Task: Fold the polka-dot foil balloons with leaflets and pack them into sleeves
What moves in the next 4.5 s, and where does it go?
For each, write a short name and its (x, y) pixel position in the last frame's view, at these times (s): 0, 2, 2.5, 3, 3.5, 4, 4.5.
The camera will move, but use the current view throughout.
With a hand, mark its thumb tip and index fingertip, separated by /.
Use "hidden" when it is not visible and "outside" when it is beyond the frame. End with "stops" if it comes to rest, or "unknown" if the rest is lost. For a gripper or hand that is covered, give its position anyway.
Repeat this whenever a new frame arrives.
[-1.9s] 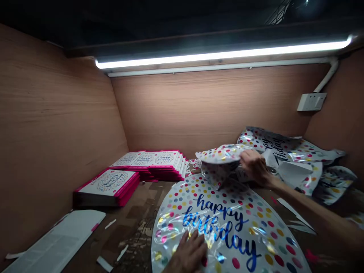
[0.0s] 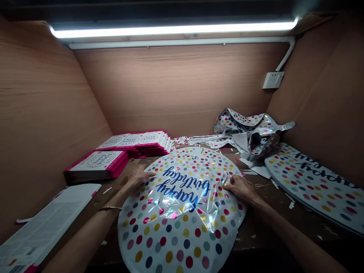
polka-dot foil balloon: (182, 199) (209, 132) (202, 145) (200, 164) (203, 200) (204, 213) (198, 188)
right hand: (225, 185)/(231, 186) (282, 91)/(265, 105) (254, 131)/(254, 133) unknown

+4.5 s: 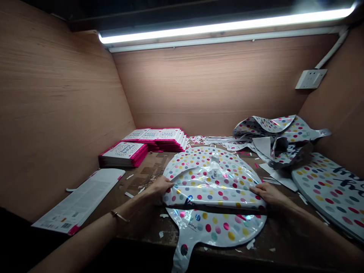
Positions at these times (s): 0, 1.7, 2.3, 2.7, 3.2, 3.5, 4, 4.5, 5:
polka-dot foil balloon: (213, 187) (237, 207) (229, 206) (233, 205) (236, 181) (223, 180) (228, 204) (227, 215) (223, 212)
left hand: (174, 185)/(170, 191) outside/(268, 246) (243, 231)/(245, 238) (248, 235)/(249, 242) (226, 216)/(223, 200) (193, 197)/(192, 199) (220, 224)/(218, 194) (218, 237)/(219, 199) (226, 242)/(230, 235)

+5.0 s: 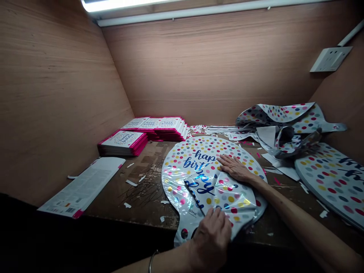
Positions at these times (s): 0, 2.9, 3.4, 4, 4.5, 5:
polka-dot foil balloon: (223, 199) hidden hidden (268, 179) (259, 188) (248, 195)
white and pink packaging sleeve: (84, 186) (83, 191) (91, 182) (206, 196) (203, 194) (200, 193)
left hand: (225, 227)/(229, 221) (84, 229)/(78, 204) (65, 206)/(82, 191) (229, 231)/(224, 213) (246, 233)/(229, 217) (249, 238)/(236, 217)

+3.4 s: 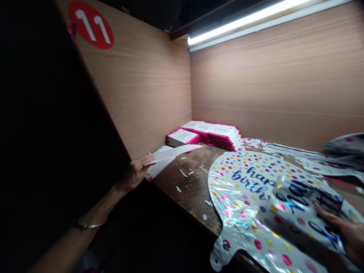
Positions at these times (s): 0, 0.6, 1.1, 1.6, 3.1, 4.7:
polka-dot foil balloon: hidden outside outside (336, 254) (318, 242) hidden
white and pink packaging sleeve: (168, 157) (269, 214) (260, 211) (256, 207) (259, 209) (272, 215)
left hand: (154, 166)/(161, 161) outside/(286, 250) outside/(290, 259) outside/(304, 266) outside/(301, 264) (260, 205)/(259, 190)

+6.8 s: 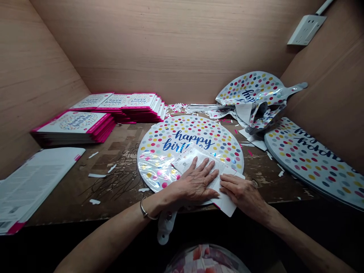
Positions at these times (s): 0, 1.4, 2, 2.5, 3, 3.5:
white and pink packaging sleeve: (209, 176) (218, 178) (211, 174) (211, 167) (217, 178) (211, 205)
left hand: (219, 196)/(219, 172) (210, 193)/(225, 179) (212, 208)/(205, 213) (208, 191)/(207, 183) (219, 211)/(227, 205) (239, 146)/(240, 150)

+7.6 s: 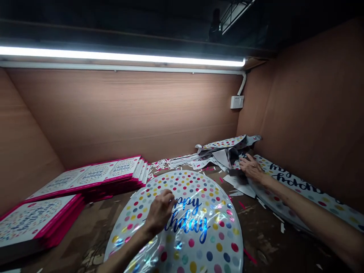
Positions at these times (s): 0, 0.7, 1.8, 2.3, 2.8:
polka-dot foil balloon: hidden (193, 221) (196, 238) (192, 249) (182, 215)
left hand: (175, 198)/(175, 205) (149, 202)/(137, 185) outside/(147, 249) outside (145, 222)/(138, 228)

